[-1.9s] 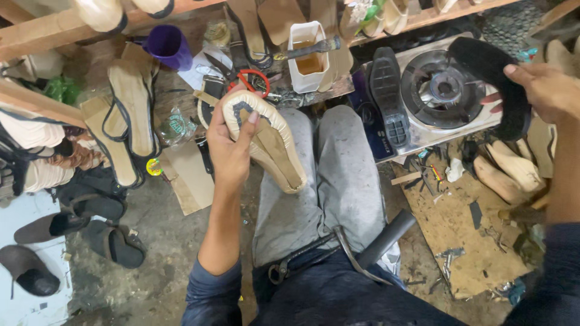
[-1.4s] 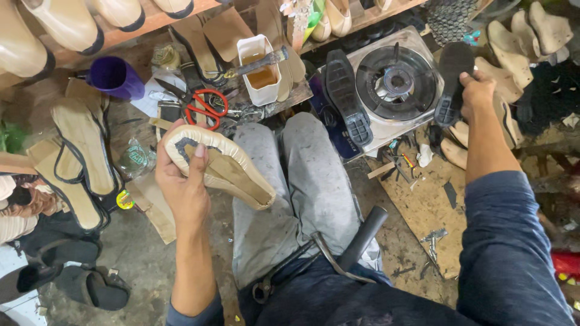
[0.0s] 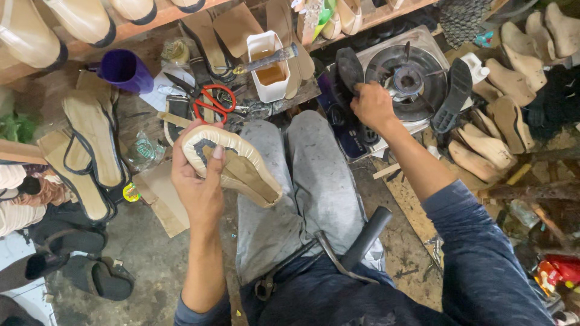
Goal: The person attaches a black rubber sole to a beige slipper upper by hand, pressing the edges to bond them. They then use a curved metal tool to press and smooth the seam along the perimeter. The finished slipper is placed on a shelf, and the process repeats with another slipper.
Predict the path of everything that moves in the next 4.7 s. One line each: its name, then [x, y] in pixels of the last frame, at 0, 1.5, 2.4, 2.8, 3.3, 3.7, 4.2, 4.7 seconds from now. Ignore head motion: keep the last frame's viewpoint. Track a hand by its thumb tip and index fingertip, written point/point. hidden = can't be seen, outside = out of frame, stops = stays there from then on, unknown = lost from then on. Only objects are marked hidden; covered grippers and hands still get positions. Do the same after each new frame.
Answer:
beige slipper upper on a wooden last: [232, 165] [243, 167] [258, 160] [260, 161] [261, 162] [260, 165] [245, 171] [230, 172]
black rubber sole: [356, 92] [455, 56] [298, 173] [261, 190] [258, 189] [256, 189] [240, 193] [225, 190]
left hand: [221, 147]/[198, 122] [237, 153]/[215, 124] [259, 142]/[247, 106] [269, 152]/[253, 115] [267, 150]/[255, 119] [263, 150]/[255, 122] [229, 155]/[226, 129] [195, 156]/[195, 134]
right hand: [353, 100]/[355, 87] [441, 66]/[476, 39] [317, 173]/[320, 145] [296, 165]/[294, 159] [295, 165]/[293, 159] [292, 168]/[291, 163] [265, 181]/[264, 175] [251, 182]/[255, 185]

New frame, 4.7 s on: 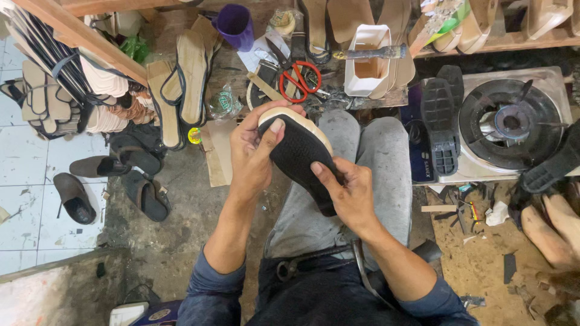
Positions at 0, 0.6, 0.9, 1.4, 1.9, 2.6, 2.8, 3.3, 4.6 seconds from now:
beige slipper upper on a wooden last: [301, 149] [302, 148] [300, 150] [317, 152] [375, 171] [356, 186] [355, 189] [354, 185] [383, 136]
black rubber sole: [301, 163] [304, 159] [302, 163] [323, 167] [376, 192] [354, 201] [352, 201] [353, 196] [383, 161]
left hand: [280, 123]/[284, 103] [298, 139]/[285, 104] [300, 140]/[285, 105] [313, 152]/[282, 116] [341, 214]/[328, 187] [350, 184]/[348, 162] [350, 179]/[346, 160] [349, 178]/[344, 160] [399, 167]/[390, 114]
right hand: [315, 166]/[315, 170] [317, 168]/[328, 182] [315, 161]/[318, 170] [353, 200]/[354, 190] [393, 189]/[415, 170] [362, 194]/[382, 172] [360, 190]/[379, 168] [359, 190]/[377, 167] [382, 167]/[417, 145]

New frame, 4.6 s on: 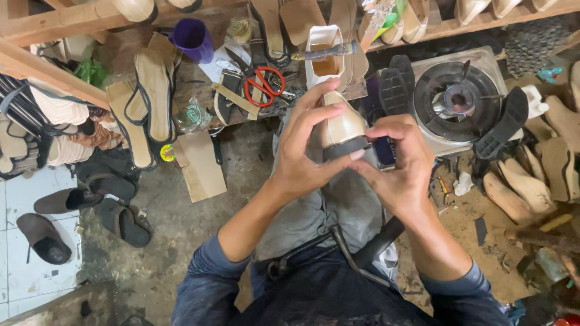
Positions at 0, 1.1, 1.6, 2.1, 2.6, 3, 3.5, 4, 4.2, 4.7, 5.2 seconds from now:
beige slipper upper on a wooden last: [343, 127] [325, 130] [328, 137] [316, 138] [318, 139] [322, 140] [320, 140] [314, 143] [315, 145] [313, 147] [316, 150]
black rubber sole: [346, 149] [334, 154] [325, 154] [316, 156] [319, 156] [322, 159] [330, 155] [323, 158] stops
left hand: [361, 153]/[344, 106] [340, 160]/[334, 136] [307, 162]/[295, 132] [299, 156]/[289, 137] [305, 158]/[292, 141] [306, 164]/[295, 144] [327, 158]/[318, 137] [344, 157]/[347, 129] [346, 157]/[345, 131] [352, 154]/[352, 131] [351, 158]/[347, 132]
right hand: [348, 155]/[373, 130] [335, 153]/[367, 126] [317, 161]/[322, 147] [314, 164]/[327, 141] [318, 157]/[327, 148] [335, 162]/[341, 145] [347, 159]/[356, 141] [354, 155]/[360, 143] [357, 159]/[368, 142] [362, 152]/[367, 142] [360, 155]/[358, 132]

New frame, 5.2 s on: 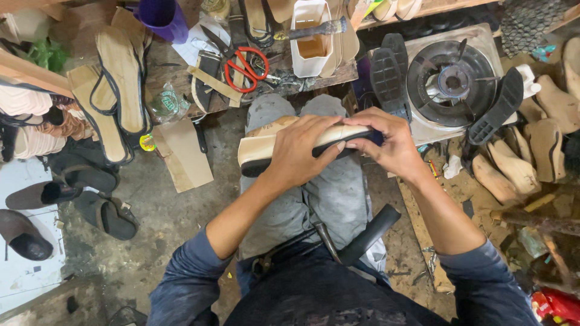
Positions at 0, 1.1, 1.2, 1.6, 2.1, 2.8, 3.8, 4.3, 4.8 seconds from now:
beige slipper upper on a wooden last: [304, 141] [313, 126] [305, 131] [304, 137] [293, 140] [292, 136] [294, 135] [302, 136] [302, 135]
black rubber sole: [313, 153] [318, 142] [306, 150] [300, 164] [293, 162] [289, 158] [298, 154] [308, 154] [307, 154]
left hand: [340, 149]/[336, 121] [306, 148]/[298, 115] [305, 158]/[294, 124] [297, 172]/[288, 136] [281, 167]/[278, 143] [276, 160]/[269, 141] [309, 163]/[306, 147] [312, 157]/[309, 153] [314, 154]/[309, 150]
right hand: [350, 146]/[348, 121] [317, 144]/[330, 118] [310, 147]/[318, 132] [308, 166]/[308, 157] [298, 170]/[309, 147] [286, 165]/[300, 149] [335, 156]/[339, 133] [343, 153]/[345, 128] [338, 151]/[339, 126]

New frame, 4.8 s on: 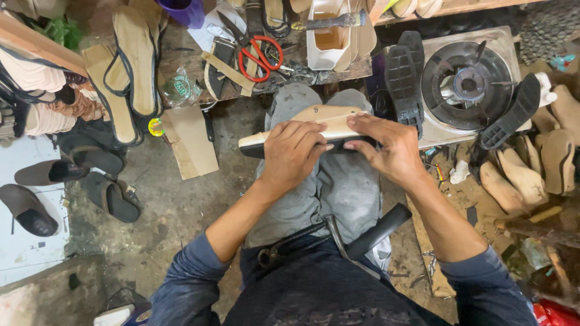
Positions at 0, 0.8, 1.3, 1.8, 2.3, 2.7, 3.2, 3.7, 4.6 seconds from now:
beige slipper upper on a wooden last: [313, 128] [310, 128] [308, 129] [307, 131] [306, 133] [307, 135] [285, 144] [305, 175] [310, 205]
black rubber sole: [317, 147] [312, 147] [311, 150] [308, 151] [306, 154] [309, 155] [292, 142] [314, 173] [326, 202]
curved metal hammer tool with black handle: [352, 252] [352, 252] [352, 252] [352, 252] [352, 252] [352, 252] [352, 252] [374, 244] [375, 189]
left hand: [324, 147]/[320, 143] [314, 153]/[306, 145] [303, 158]/[299, 146] [302, 154]/[296, 147] [298, 155]/[294, 136] [288, 147]/[291, 132] [224, 80]/[272, 49] [280, 100]/[317, 96] [310, 124]/[333, 145]
right hand: [348, 146]/[351, 121] [329, 152]/[327, 123] [322, 157]/[315, 126] [315, 153]/[310, 128] [310, 156]/[307, 130] [331, 170]/[312, 116] [339, 170]/[316, 147] [380, 246]/[363, 234] [350, 186]/[345, 174]

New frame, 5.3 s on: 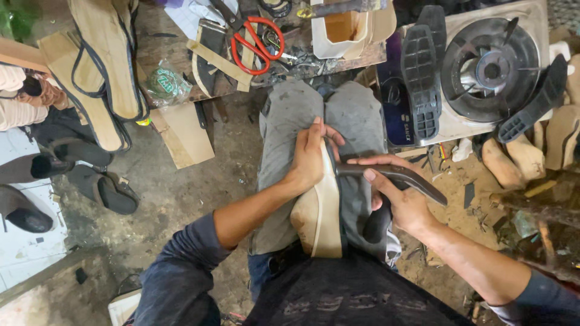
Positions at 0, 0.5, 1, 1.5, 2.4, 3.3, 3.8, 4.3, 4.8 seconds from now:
beige slipper upper on a wooden last: [321, 201] [323, 198] [326, 192] [371, 186] [351, 220] [330, 199] [333, 182] [336, 176] [333, 173]
black rubber sole: [339, 199] [342, 195] [348, 187] [386, 190] [388, 245] [355, 202] [357, 184] [359, 177] [355, 174]
curved metal hammer tool with black handle: [391, 179] [390, 147] [428, 175] [465, 297] outside [421, 303] [435, 287] [429, 278] [423, 259]
left hand: [315, 120]/[338, 145] [318, 125]/[339, 147] [322, 111]/[363, 109] [386, 129]/[431, 134] [398, 208]/[421, 214] [339, 209]/[336, 179] [347, 201]/[332, 186] [353, 203]/[331, 181] [353, 207]/[324, 181]
right hand: [368, 173]/[361, 164] [360, 154]/[353, 145] [393, 152]/[382, 135] [429, 238]/[428, 211] [426, 266]/[421, 241] [399, 266]/[391, 246] [400, 265]/[395, 249] [398, 255]/[396, 242] [391, 240]/[389, 227]

